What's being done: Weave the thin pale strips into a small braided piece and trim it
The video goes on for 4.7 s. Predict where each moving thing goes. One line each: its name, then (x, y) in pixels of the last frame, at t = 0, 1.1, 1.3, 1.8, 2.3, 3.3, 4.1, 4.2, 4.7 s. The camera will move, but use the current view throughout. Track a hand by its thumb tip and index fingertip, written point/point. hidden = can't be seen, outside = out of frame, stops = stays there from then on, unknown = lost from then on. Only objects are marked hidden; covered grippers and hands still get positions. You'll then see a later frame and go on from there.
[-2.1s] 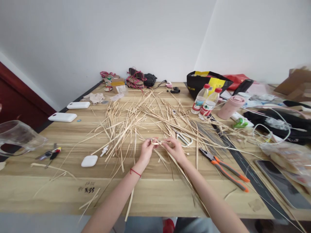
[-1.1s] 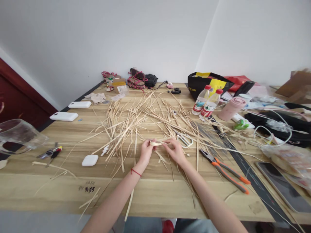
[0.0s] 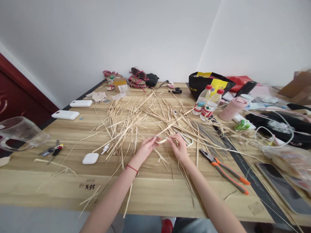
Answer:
left hand: (156, 139)/(159, 137) (157, 141)/(158, 137) (156, 139)/(157, 138) (158, 142)/(158, 137) (156, 143)/(158, 140) (153, 138)/(153, 142) stops
right hand: (170, 140)/(168, 138) (169, 141)/(167, 139) (169, 141)/(167, 140) (168, 142)/(166, 141) (168, 141)/(168, 142) (163, 144)/(163, 145) stops

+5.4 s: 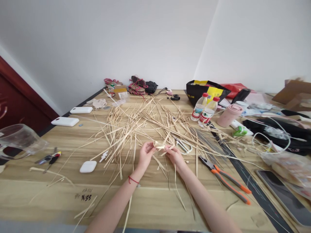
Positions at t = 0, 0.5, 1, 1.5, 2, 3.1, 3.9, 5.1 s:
small braided piece of pale strips: (160, 147) (164, 145) (167, 142) (159, 147) (161, 146) (160, 147) stops
left hand: (157, 148)/(154, 145) (154, 149)/(157, 144) (143, 148)/(148, 142) (159, 149)/(159, 146) (159, 150)/(162, 149) (161, 150)/(157, 142) (163, 154)/(163, 145) (158, 148)/(160, 147)
right hand: (166, 148)/(165, 149) (169, 146)/(169, 146) (171, 145)/(171, 144) (164, 149)/(163, 149) (165, 149)/(164, 148) (163, 150)/(163, 148) (164, 150)/(163, 150) (163, 151)/(162, 150)

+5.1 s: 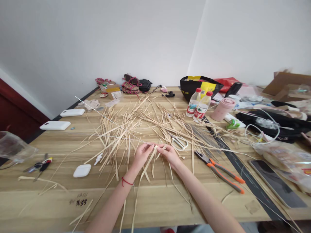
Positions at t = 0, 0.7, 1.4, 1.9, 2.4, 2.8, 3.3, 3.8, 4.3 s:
left hand: (154, 147)/(155, 145) (155, 148)/(153, 144) (151, 145)/(152, 143) (151, 144)/(153, 143) (156, 149)/(155, 142) (157, 150)/(156, 143) (157, 151)/(157, 144) (156, 151)/(153, 142) (158, 153)/(155, 146)

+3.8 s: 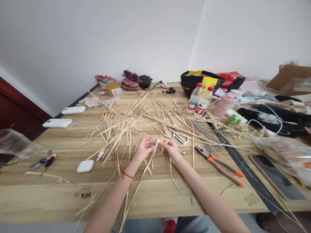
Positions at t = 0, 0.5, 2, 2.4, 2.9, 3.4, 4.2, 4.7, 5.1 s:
small braided piece of pale strips: (157, 142) (157, 143) (155, 148) (155, 149) (156, 147) stops
left hand: (157, 147)/(154, 138) (158, 148)/(155, 141) (155, 144)/(157, 143) (156, 144)/(156, 143) (155, 144)/(156, 142) (155, 145)/(155, 147) (157, 146)/(156, 147) (155, 144)/(154, 145) (155, 144)/(153, 146)
right hand: (161, 143)/(161, 144) (160, 144)/(161, 145) (156, 149)/(155, 147) (155, 151)/(153, 148) (157, 146)/(158, 140) (160, 143)/(160, 142) (162, 141)/(162, 144) stops

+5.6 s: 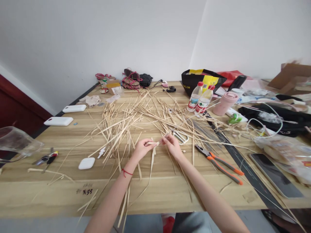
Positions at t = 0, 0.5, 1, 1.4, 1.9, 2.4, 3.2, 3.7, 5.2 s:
left hand: (156, 145)/(155, 144) (157, 146)/(156, 145) (155, 143)/(154, 143) (152, 142)/(154, 142) (151, 141)/(152, 141) (155, 143)/(156, 143) (157, 143)/(161, 140) (157, 144)/(156, 140) (159, 144)/(164, 142)
right hand: (163, 138)/(164, 141) (163, 139)/(163, 141) (161, 140)/(162, 140) (161, 141)/(161, 141) (160, 142)/(161, 143) (161, 141)/(161, 141) (162, 140)/(163, 140) (160, 145)/(162, 140) (163, 139)/(163, 139)

